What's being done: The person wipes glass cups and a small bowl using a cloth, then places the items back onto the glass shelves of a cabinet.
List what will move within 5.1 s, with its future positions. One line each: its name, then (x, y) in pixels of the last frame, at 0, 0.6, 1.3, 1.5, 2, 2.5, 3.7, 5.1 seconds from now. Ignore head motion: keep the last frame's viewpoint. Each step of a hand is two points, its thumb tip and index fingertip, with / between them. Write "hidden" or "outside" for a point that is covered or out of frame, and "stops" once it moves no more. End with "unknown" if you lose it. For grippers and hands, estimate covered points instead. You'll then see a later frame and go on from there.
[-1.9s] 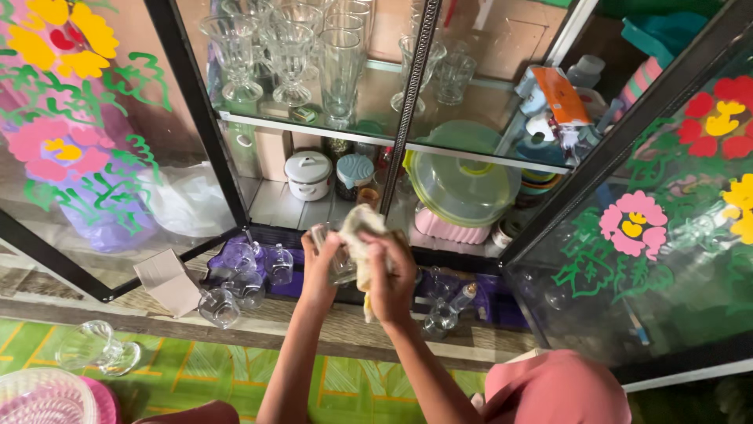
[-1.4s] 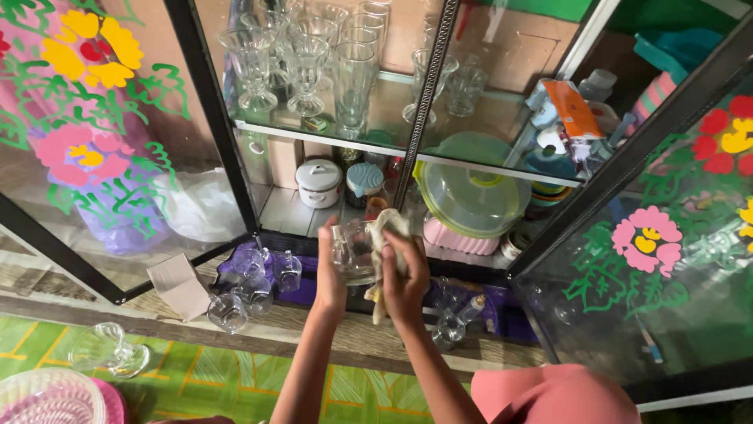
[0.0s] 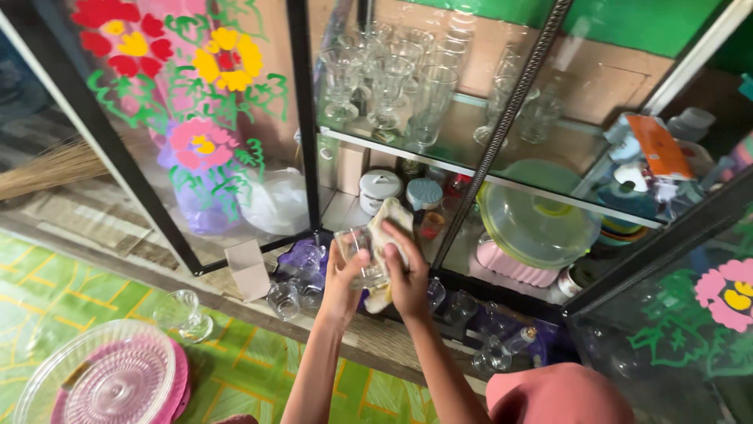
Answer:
clear glass mug: (360, 256) (338, 248) (334, 238) (324, 243) (343, 236) (350, 247) (334, 214) (326, 206)
white and yellow cloth: (387, 241) (365, 273) (379, 245) (367, 295) (373, 287) (376, 295) (358, 229) (342, 212)
left hand: (364, 254)/(357, 233) (363, 268)/(333, 225) (348, 262)/(349, 228) (341, 265)/(350, 234) (341, 270)/(358, 237) (353, 270)/(367, 236) (329, 221)/(351, 187) (316, 217)/(328, 178)
right hand: (389, 249)/(387, 228) (382, 259)/(370, 241) (377, 255)/(371, 242) (364, 279)/(351, 256) (361, 275)/(358, 259) (353, 289)/(355, 273) (359, 256)/(339, 234) (354, 233)/(329, 219)

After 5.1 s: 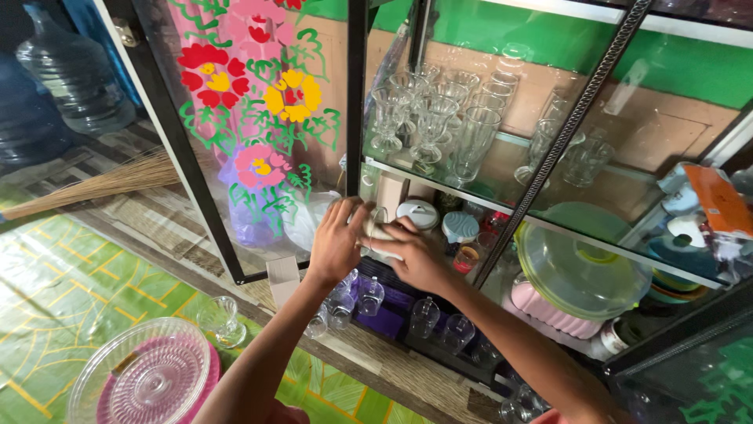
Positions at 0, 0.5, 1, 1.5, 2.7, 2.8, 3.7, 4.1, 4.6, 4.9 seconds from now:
clear glass mug: (366, 230) (364, 236) (360, 233) (351, 228) (356, 226) (360, 217) (382, 208) (371, 210) (394, 221) (404, 227)
white and yellow cloth: (380, 237) (378, 237) (374, 235) (367, 244) (404, 209) (396, 230) (407, 231) (384, 215) (421, 227) (434, 225)
left hand: (356, 239)/(371, 204) (360, 254)/(371, 210) (355, 237)/(373, 202) (335, 237)/(343, 216) (364, 240)/(353, 206) (359, 227)/(354, 200) (376, 207)/(385, 195) (378, 206)/(358, 199) (373, 197)/(396, 207) (376, 196)/(403, 215)
right hand: (389, 258)/(367, 242) (390, 259)/(364, 243) (383, 243)/(357, 236) (360, 262)/(350, 240) (410, 218)/(414, 180) (399, 225)/(401, 186) (408, 202)/(405, 177) (383, 229)/(376, 206) (418, 186)/(414, 184) (424, 191)/(420, 192)

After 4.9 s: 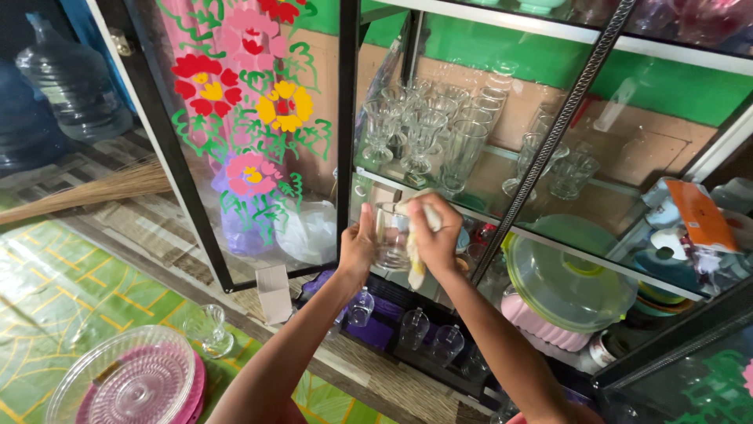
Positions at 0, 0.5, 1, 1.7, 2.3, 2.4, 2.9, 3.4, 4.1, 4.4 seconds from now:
clear glass mug: (392, 237) (380, 226) (379, 229) (373, 219) (362, 208) (360, 207) (356, 205) (355, 210) (371, 233) (373, 235)
white and yellow cloth: (420, 236) (400, 241) (404, 256) (382, 240) (374, 235) (377, 226) (386, 227) (403, 215) (393, 215) (401, 226)
left hand: (365, 207)/(392, 226) (349, 197)/(366, 224) (335, 199)/(353, 226) (348, 189)/(342, 215) (335, 204)/(356, 216) (329, 203)/(345, 223) (324, 202)/(341, 219) (322, 192)/(340, 209) (335, 207)/(350, 226) (329, 210)/(347, 224)
right hand: (411, 202)/(407, 203) (416, 212)/(412, 193) (408, 209)/(384, 216) (390, 232)/(399, 213) (381, 249)/(367, 239) (386, 252)/(377, 234) (388, 245)/(387, 235) (407, 231)/(405, 210) (394, 237)/(385, 218) (402, 232)/(402, 202)

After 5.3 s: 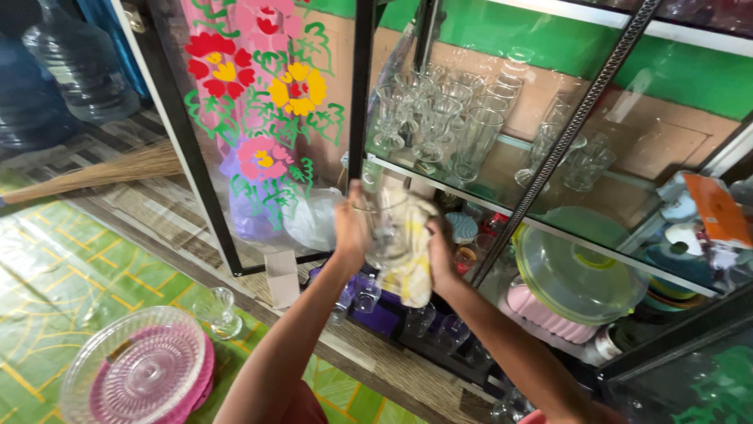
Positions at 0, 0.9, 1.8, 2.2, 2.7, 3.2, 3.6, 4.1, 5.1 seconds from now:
clear glass mug: (384, 228) (399, 208) (375, 185) (381, 193) (390, 215) (398, 217) (382, 225) (396, 239) (357, 229)
white and yellow cloth: (407, 247) (423, 227) (396, 223) (419, 223) (409, 200) (412, 222) (403, 218) (419, 235) (371, 268)
left hand: (355, 185)/(369, 211) (356, 197)/(378, 224) (343, 183)/(362, 203) (365, 180)/(371, 204) (375, 189)/(383, 223) (413, 208)/(403, 222) (359, 177)/(368, 210) (376, 186)/(373, 215) (377, 192)/(351, 211)
right hand: (424, 219)/(412, 200) (450, 216)/(449, 198) (402, 245)/(399, 212) (429, 227)/(427, 202) (414, 221)/(408, 193) (408, 215)/(403, 194) (400, 236)/(400, 215) (435, 216)/(423, 197) (368, 262)/(355, 234)

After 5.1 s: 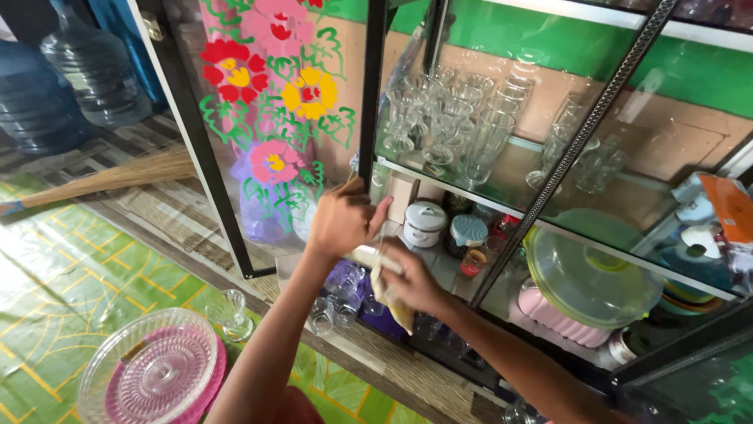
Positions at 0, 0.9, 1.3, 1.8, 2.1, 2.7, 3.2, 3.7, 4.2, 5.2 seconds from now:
clear glass mug: (369, 239) (329, 289) (340, 256) (356, 264) (329, 232) (307, 255) (286, 236) (301, 229) (294, 244) (338, 247)
white and yellow cloth: (384, 277) (367, 265) (365, 271) (380, 292) (354, 264) (339, 279) (311, 250) (316, 238) (321, 239) (363, 241)
left hand: (389, 202)/(363, 221) (342, 226)/(324, 251) (294, 223)/(309, 249) (313, 236)/(331, 242) (291, 233)/(317, 247) (252, 250)/(274, 252) (226, 232)/(254, 262) (274, 227)/(298, 245) (256, 231)/(272, 251) (306, 235)/(320, 248)
right hand: (380, 271)/(367, 243) (357, 289)/(353, 274) (371, 269)/(371, 229) (392, 270)/(399, 241) (347, 282)/(346, 252) (349, 258)/(339, 249) (304, 258)/(326, 227) (313, 256)/(306, 230) (323, 252)/(319, 222) (368, 245)/(367, 216)

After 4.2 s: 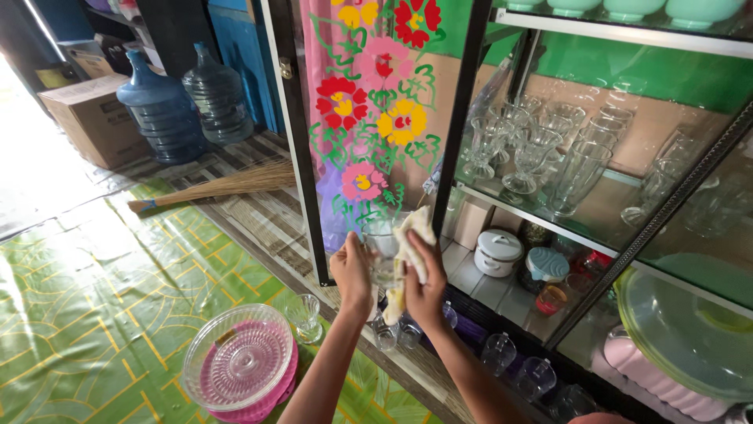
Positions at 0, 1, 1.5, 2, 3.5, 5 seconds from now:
clear glass mug: (382, 250) (422, 258) (504, 278) (596, 301) (703, 378) (675, 380)
white and yellow cloth: (411, 249) (453, 255) (549, 285) (633, 323) outside (683, 394)
left hand: (350, 233)/(363, 254) (393, 242)/(405, 257) (477, 247)/(482, 269) (563, 277)/(576, 298) (660, 316)/(671, 337) (709, 345)/(672, 351)
right hand: (410, 261)/(411, 232) (457, 259)/(460, 232) (543, 290)/(556, 264) (619, 341)/(628, 315) outside (675, 410)/(671, 394)

